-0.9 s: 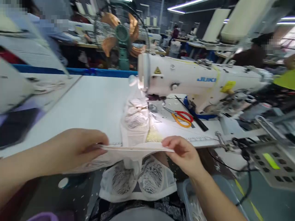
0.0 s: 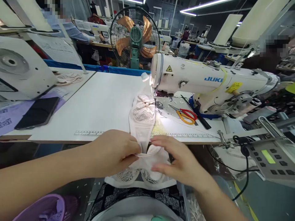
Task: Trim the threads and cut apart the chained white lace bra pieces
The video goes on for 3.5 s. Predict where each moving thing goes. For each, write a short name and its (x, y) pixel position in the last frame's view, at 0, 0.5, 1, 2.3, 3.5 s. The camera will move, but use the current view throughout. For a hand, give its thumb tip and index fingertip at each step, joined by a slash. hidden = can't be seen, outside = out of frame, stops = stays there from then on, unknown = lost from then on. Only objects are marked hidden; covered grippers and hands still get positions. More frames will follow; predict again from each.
red and orange handled scissors: (184, 114) (184, 114) (184, 114) (184, 114) (171, 170)
white lace bra piece: (145, 162) (135, 157) (130, 170) (148, 157) (143, 161)
left hand: (133, 155)/(131, 163) (122, 146)/(123, 151) (109, 142)/(109, 147) (151, 140)/(146, 147) (150, 149)/(145, 152)
right hand: (153, 168)/(153, 146) (150, 157)/(146, 158) (151, 164)/(149, 166) (151, 144)/(155, 144) (163, 177)/(166, 173)

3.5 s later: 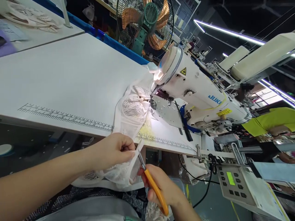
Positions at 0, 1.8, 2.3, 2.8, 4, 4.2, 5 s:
red and orange handled scissors: (151, 181) (102, 194) (103, 188) (108, 187) (139, 176) (140, 174) (143, 179)
white lace bra piece: (124, 171) (78, 184) (77, 178) (90, 193) (94, 177) (95, 175) (100, 176)
left hand: (136, 156)/(128, 159) (82, 160)/(75, 164) (74, 159)/(76, 153) unknown
right hand: (147, 198)/(146, 186) (110, 181)/(108, 183) (108, 187)/(113, 190) (111, 188)/(117, 188) (132, 177)/(134, 180) (132, 175)/(135, 178) (140, 179)/(144, 183)

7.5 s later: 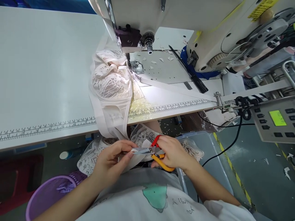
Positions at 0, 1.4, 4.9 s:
red and orange handled scissors: (153, 152) (155, 156) (199, 177)
white lace bra piece: (111, 157) (108, 162) (73, 203)
left hand: (131, 152)/(132, 156) (140, 156)/(142, 158) unknown
right hand: (148, 170)/(157, 152) (146, 158)/(148, 156) (176, 169)/(184, 172)

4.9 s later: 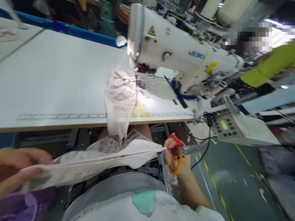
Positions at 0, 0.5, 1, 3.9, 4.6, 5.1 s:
red and orange handled scissors: (180, 152) (181, 156) (164, 161) (158, 151) (159, 142) (158, 140)
white lace bra piece: (92, 165) (122, 164) (70, 200) (124, 150) (139, 146) (142, 142)
right hand: (166, 150)/(170, 150) (169, 154)/(172, 153) (150, 161)/(151, 157) (145, 154)/(150, 150) (151, 155)/(158, 141) (151, 154)/(160, 142)

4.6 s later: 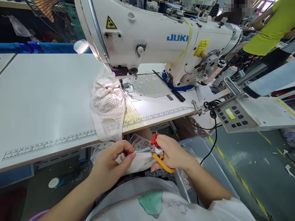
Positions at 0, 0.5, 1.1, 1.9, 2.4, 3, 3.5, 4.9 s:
red and orange handled scissors: (155, 152) (155, 148) (155, 149) (165, 146) (159, 150) (159, 150) (167, 148) (192, 147)
white lace bra piece: (131, 163) (134, 157) (134, 157) (137, 158) (134, 163) (134, 161) (135, 162) (117, 169)
left hand: (133, 153)/(131, 157) (134, 145)/(132, 147) (133, 144)/(131, 146) (136, 146)/(133, 148) (135, 151)/(130, 155) (135, 149)/(131, 152) (136, 148)/(132, 152) (101, 166)/(109, 155)
right hand: (146, 171)/(154, 151) (149, 167)/(158, 149) (148, 166)/(160, 153) (153, 150)/(161, 146) (152, 168)/(166, 153) (153, 167)/(166, 154) (154, 161)/(158, 147) (187, 150)/(190, 149)

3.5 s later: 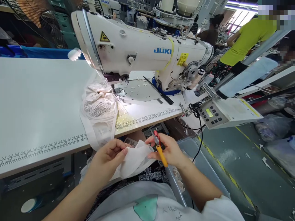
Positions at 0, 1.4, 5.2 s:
red and orange handled scissors: (158, 146) (181, 145) hidden
white lace bra piece: (129, 162) (111, 172) (111, 172)
left hand: (129, 148)/(126, 152) (94, 169)/(102, 159) unknown
right hand: (147, 158)/(150, 146) (177, 148)/(180, 148) unknown

